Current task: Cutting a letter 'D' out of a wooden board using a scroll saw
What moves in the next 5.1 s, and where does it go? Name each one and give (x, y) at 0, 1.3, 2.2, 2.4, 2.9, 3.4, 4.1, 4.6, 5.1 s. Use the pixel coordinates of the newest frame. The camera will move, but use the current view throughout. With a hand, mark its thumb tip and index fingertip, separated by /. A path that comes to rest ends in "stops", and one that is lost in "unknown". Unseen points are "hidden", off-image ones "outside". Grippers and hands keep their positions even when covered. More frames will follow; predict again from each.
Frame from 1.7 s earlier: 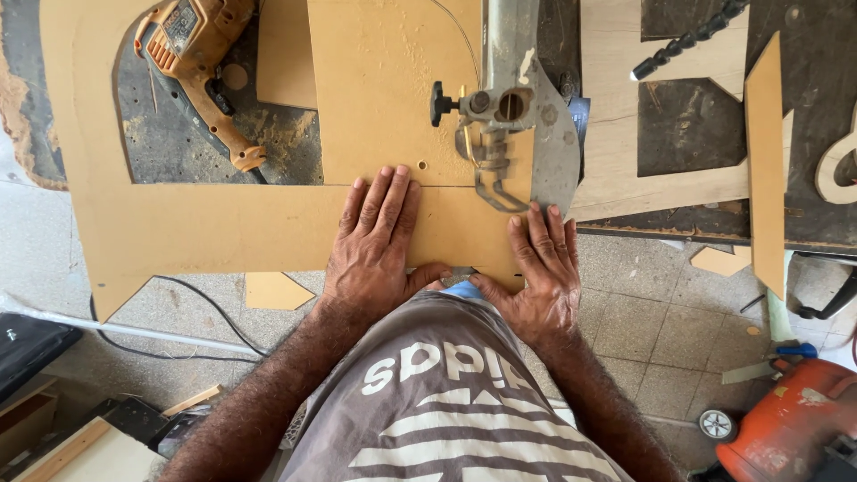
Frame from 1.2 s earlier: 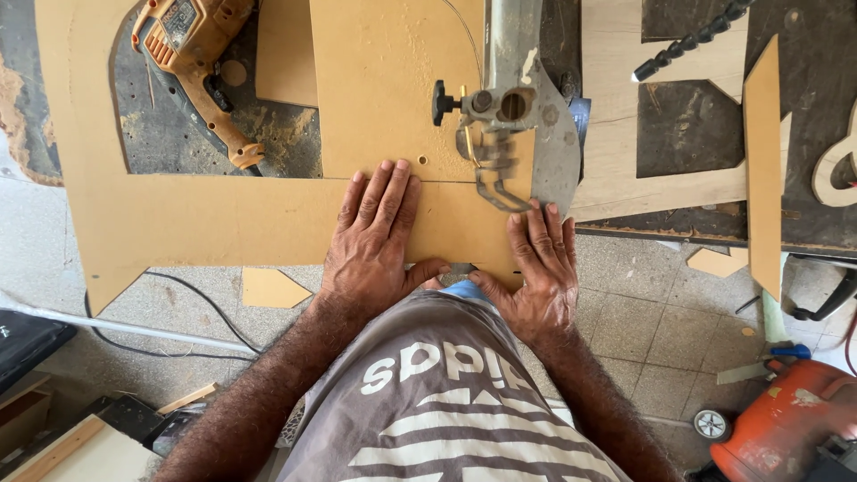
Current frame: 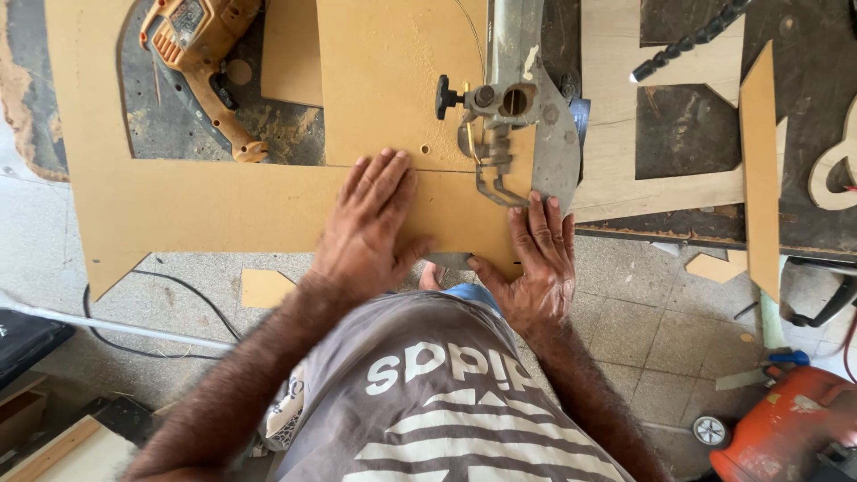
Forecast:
tan wooden letter D board: (288, 208) (300, 209) (319, 211) (319, 212) (309, 208) (316, 211) (326, 250) (353, 282) (376, 289)
left hand: (442, 246)/(417, 171) (440, 137)/(427, 98) (428, 114)/(419, 104) (441, 116)/(420, 101) (397, 111)/(380, 63) (306, 184)/(278, 183) (315, 230)/(292, 230) (330, 275)/(312, 274) (352, 273)/(325, 286)
right hand: (466, 263)/(509, 208) (470, 262)/(512, 208) (470, 259)/(512, 206) (470, 260)/(512, 207) (471, 257)/(513, 205) (471, 263)/(510, 204) (492, 252)/(520, 191) (508, 245)/(524, 189) (538, 235)/(559, 179)

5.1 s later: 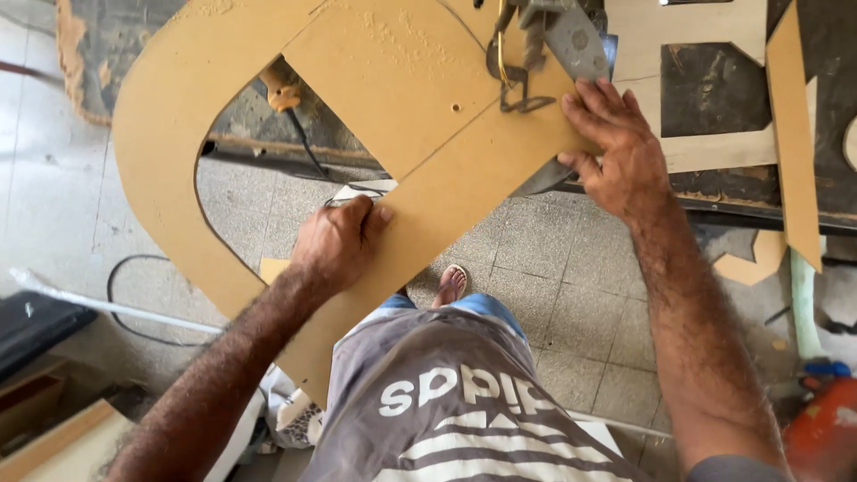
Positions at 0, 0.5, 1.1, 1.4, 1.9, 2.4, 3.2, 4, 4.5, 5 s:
tan wooden letter D board: (408, 225) (435, 258) (457, 259) (465, 273) (486, 269) (521, 268) (527, 267) (553, 259) (548, 262) (539, 263)
left hand: (384, 209)/(359, 231) (421, 216)/(386, 254) (441, 218)/(413, 254) (449, 251)/(418, 285) (424, 188)/(414, 133) (450, 203)/(423, 133) (399, 256)/(425, 163) (426, 272)/(437, 174) (416, 263)/(436, 168) (412, 259)/(434, 164)
right hand: (556, 153)/(568, 95) (601, 100)/(606, 40) (419, 361)/(408, 319) (431, 377)/(420, 364) (474, 378)/(460, 364) (529, 369)/(537, 358) (542, 417)/(549, 352) (607, 393)/(591, 344) (592, 399)/(581, 348) (566, 399)/(567, 355)

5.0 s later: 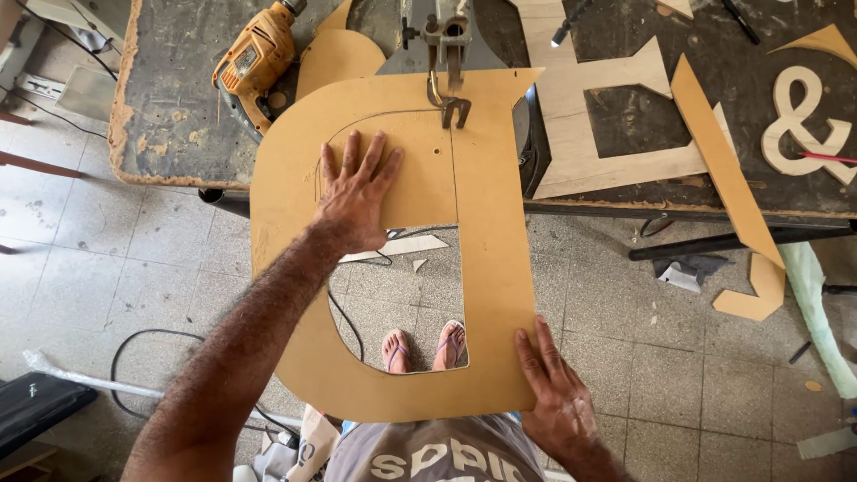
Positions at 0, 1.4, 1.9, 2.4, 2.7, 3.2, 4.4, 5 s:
tan wooden letter D board: (495, 244) (479, 242) (481, 238) (481, 236) (482, 234) (485, 230) (487, 221) (488, 212)
rounded wooden offcut with drilled hole: hidden hidden hidden hidden hidden hidden (394, 159) (344, 198)
left hand: (381, 238)/(401, 148) (372, 228)/(396, 142) (369, 219)/(397, 139) (374, 219)/(397, 137) (374, 221)/(397, 136) (380, 221)/(397, 134) (373, 220)/(396, 137) (285, 281)/(302, 226)
right hand: (530, 394)/(523, 334) (493, 385)/(497, 337) (507, 394)/(500, 332) (498, 397)/(500, 328) (511, 386)/(502, 327) (503, 386)/(508, 322) (497, 380)/(511, 309) (522, 366)/(515, 303)

